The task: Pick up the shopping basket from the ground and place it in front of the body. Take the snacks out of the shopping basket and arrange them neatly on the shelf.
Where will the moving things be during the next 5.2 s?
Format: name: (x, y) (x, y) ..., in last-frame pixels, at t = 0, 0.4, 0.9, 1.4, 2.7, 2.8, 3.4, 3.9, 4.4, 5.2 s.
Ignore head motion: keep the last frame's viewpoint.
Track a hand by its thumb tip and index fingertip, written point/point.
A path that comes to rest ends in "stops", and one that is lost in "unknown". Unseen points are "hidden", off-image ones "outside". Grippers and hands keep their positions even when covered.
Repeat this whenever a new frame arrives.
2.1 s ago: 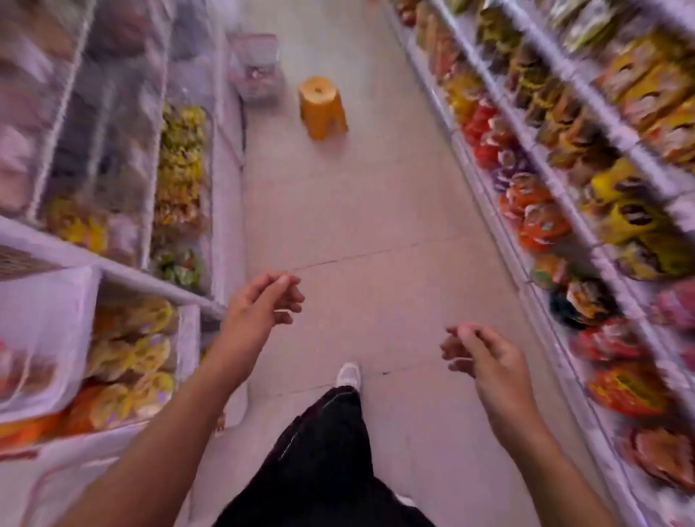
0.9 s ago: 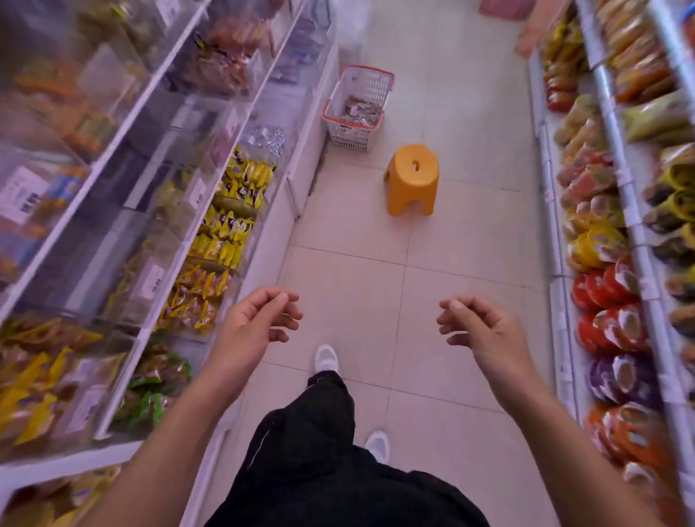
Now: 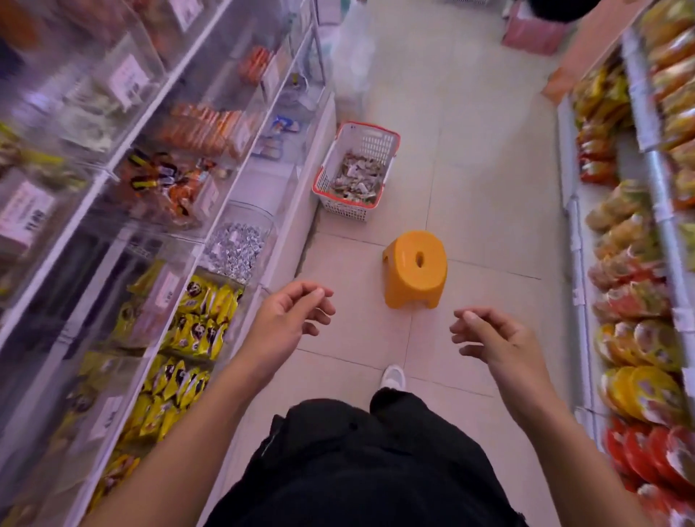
white shopping basket with red handles: (357, 171) (357, 171) (357, 171) (357, 171) (357, 176) (357, 181) (341, 225) (334, 246) (337, 242) (337, 241)
left hand: (318, 295)/(330, 297) (265, 178)/(277, 180) (284, 59)/(291, 58) (317, 99)/(322, 101) (331, 200)/(334, 209) (329, 204)/(332, 212) (315, 261)/(316, 266) (295, 278)/(307, 285) (309, 266)/(302, 281) (279, 198)/(276, 197)
right hand: (469, 317)/(456, 316) (393, 168)/(386, 173) (382, 67)/(375, 71) (356, 99)/(355, 103) (371, 149)/(377, 129) (369, 148)/(378, 132) (341, 178)/(351, 176) (329, 192)/(339, 196) (328, 197)/(332, 188) (288, 179)/(285, 184)

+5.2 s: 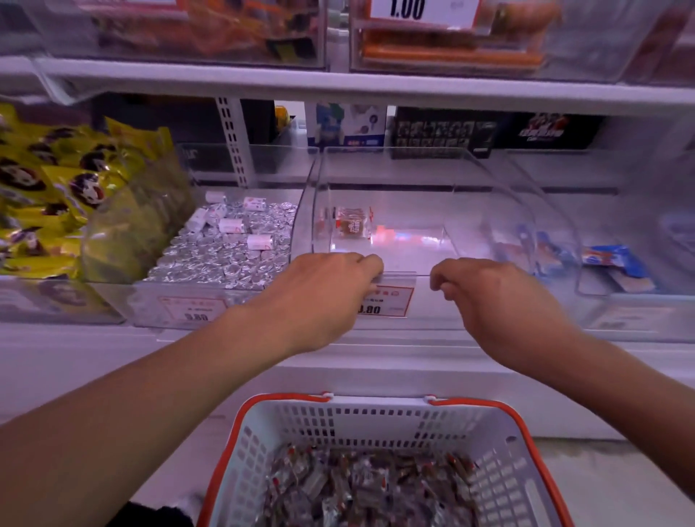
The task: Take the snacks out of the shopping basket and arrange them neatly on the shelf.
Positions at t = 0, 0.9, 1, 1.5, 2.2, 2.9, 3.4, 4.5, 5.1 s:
clear plastic bin with 10.80 price tag: (418, 241) (418, 279) (418, 279) (418, 279) (418, 279) (418, 279) (418, 279) (418, 279) (421, 265)
bunch of clear-wrapped brown snacks: hidden hidden hidden hidden hidden (413, 427) (411, 398) (393, 406) (383, 240)
left hand: (372, 280)/(376, 275) (321, 510)/(307, 484) outside/(292, 496) outside outside (394, 403)/(427, 413) (420, 413)/(454, 409) (412, 487)/(398, 463) (326, 283)/(293, 306)
right hand: (450, 287)/(431, 286) outside outside outside/(397, 502) outside/(418, 525) (440, 402)/(434, 354) (450, 391)/(411, 331) (392, 451)/(382, 343) (379, 248)/(384, 242)

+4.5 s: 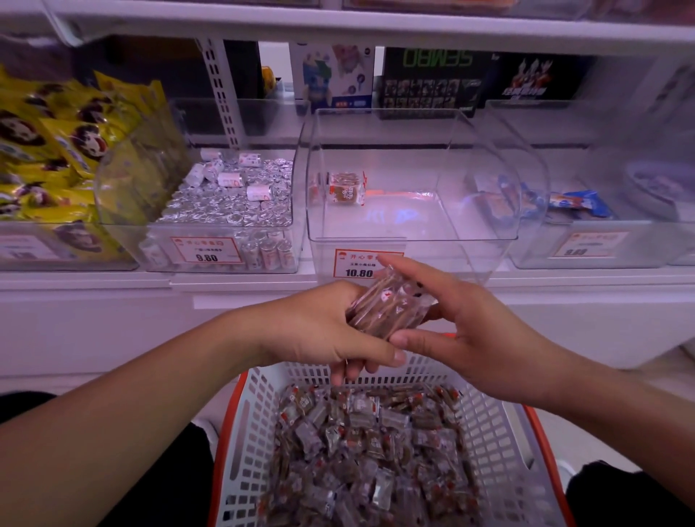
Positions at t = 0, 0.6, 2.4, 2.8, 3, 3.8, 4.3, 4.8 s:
bunch of clear-wrapped brown snacks: (389, 304) (377, 178) hidden hidden hidden hidden (344, 200) (344, 200)
bunch of clear-wrapped brown snacks: hidden hidden hidden hidden hidden (381, 473) (363, 411) (400, 344)
left hand: (405, 362)/(393, 346) (327, 215)/(297, 238) outside/(303, 483) unknown
right hand: (389, 337)/(378, 254) (372, 184)/(377, 181) (387, 516)/(399, 448) (364, 497)/(371, 488) (392, 490)/(392, 488) (399, 476)/(400, 467) (381, 402)/(374, 396) (432, 346)/(409, 333)

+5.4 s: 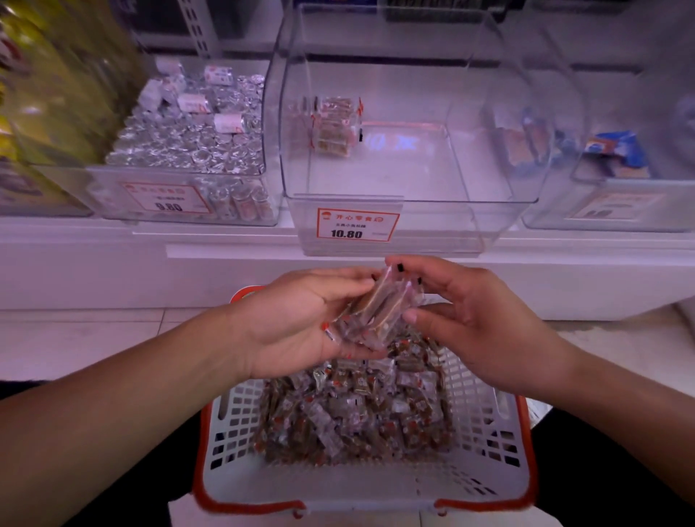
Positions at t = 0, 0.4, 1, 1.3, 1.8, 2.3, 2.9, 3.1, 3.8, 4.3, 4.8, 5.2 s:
bunch of clear-wrapped brown snacks: (376, 309) (375, 315) (400, 316) (413, 123) (336, 155) (335, 150) (332, 169) stops
bunch of clear-wrapped brown snacks: hidden hidden hidden hidden hidden hidden hidden hidden hidden hidden (333, 416) (329, 401)
left hand: (380, 294)/(407, 295) (383, 301)/(372, 260) (413, 311)/(402, 212) (298, 124)/(264, 163) (295, 173)/(275, 189) (301, 173)/(280, 191) (300, 338)/(283, 348) (315, 428)/(302, 397) (317, 439)/(271, 395) (295, 415)/(293, 415) (328, 409)/(330, 418) (333, 413)/(334, 413)
right hand: (404, 311)/(383, 263) (392, 331)/(371, 273) (405, 352)/(394, 297) (412, 150)/(419, 106) (334, 170)/(352, 142) (324, 160)/(350, 142) (329, 304)/(339, 312) (376, 455)/(389, 402) (377, 436)/(374, 429) (397, 432)/(400, 435) (385, 438)/(388, 432) (403, 440)/(410, 436)

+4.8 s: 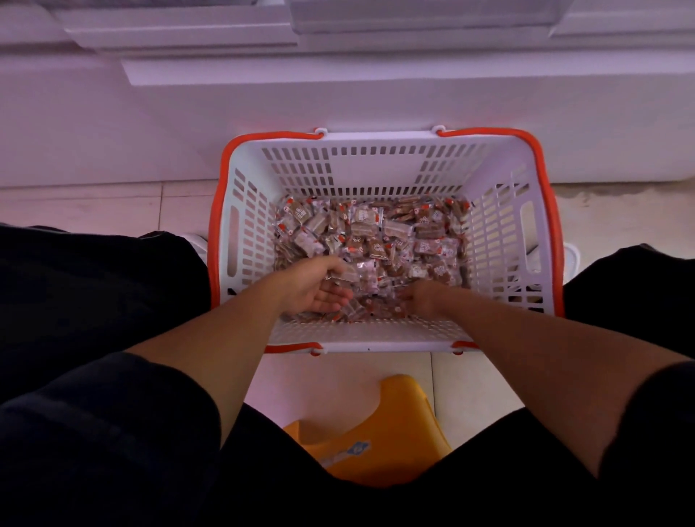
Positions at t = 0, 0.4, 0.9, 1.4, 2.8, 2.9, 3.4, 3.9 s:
bunch of clear-wrapped brown snacks: (347, 276) (343, 262) (382, 196) (404, 82) (405, 18) (405, 16) (400, 48) outside
left hand: (342, 269)/(344, 278) (347, 272)/(348, 273) (366, 156)/(381, 185) (410, 30)/(449, 113) (416, 110)/(438, 29) (416, 109)/(433, 50) (404, 114)/(410, 26) outside
right hand: (401, 300)/(404, 296) (419, 301)/(427, 299) (446, 212)/(442, 214) (485, 86)/(477, 86) (425, 35)/outside (419, 47)/outside (409, 81)/outside outside

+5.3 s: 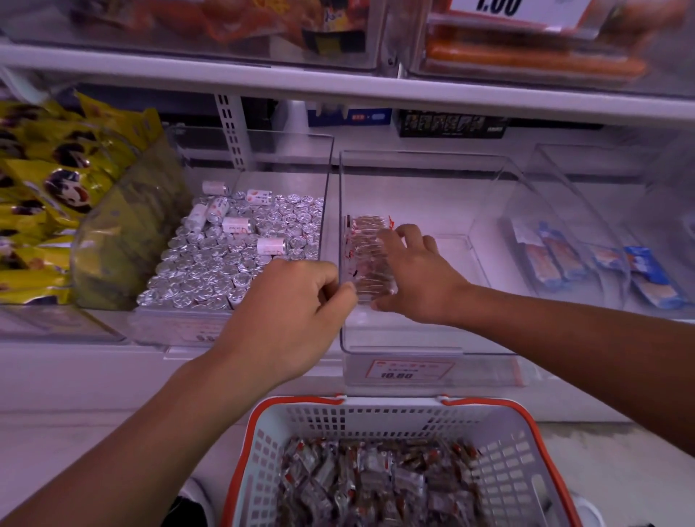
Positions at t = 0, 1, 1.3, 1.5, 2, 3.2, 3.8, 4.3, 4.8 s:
clear plastic bin with 10.80 price tag: (447, 272) (438, 262) (412, 254) stops
bunch of clear-wrapped brown snacks: hidden hidden hidden hidden hidden outside (454, 430) (459, 435) (445, 437)
left hand: (353, 282)/(318, 320) (341, 268)/(310, 307) (345, 282)/(304, 324) (352, 452)/(307, 462) outside/(293, 518) outside (434, 453)/(437, 410) (466, 414)/(486, 413) (476, 516)/(492, 429)
right hand: (373, 306)/(381, 233) (353, 295)/(353, 224) (375, 251)/(376, 230) (428, 381)/(423, 387) outside/(454, 524) outside (517, 451)/(494, 401) (501, 444)/(472, 404) (462, 462)/(450, 377)

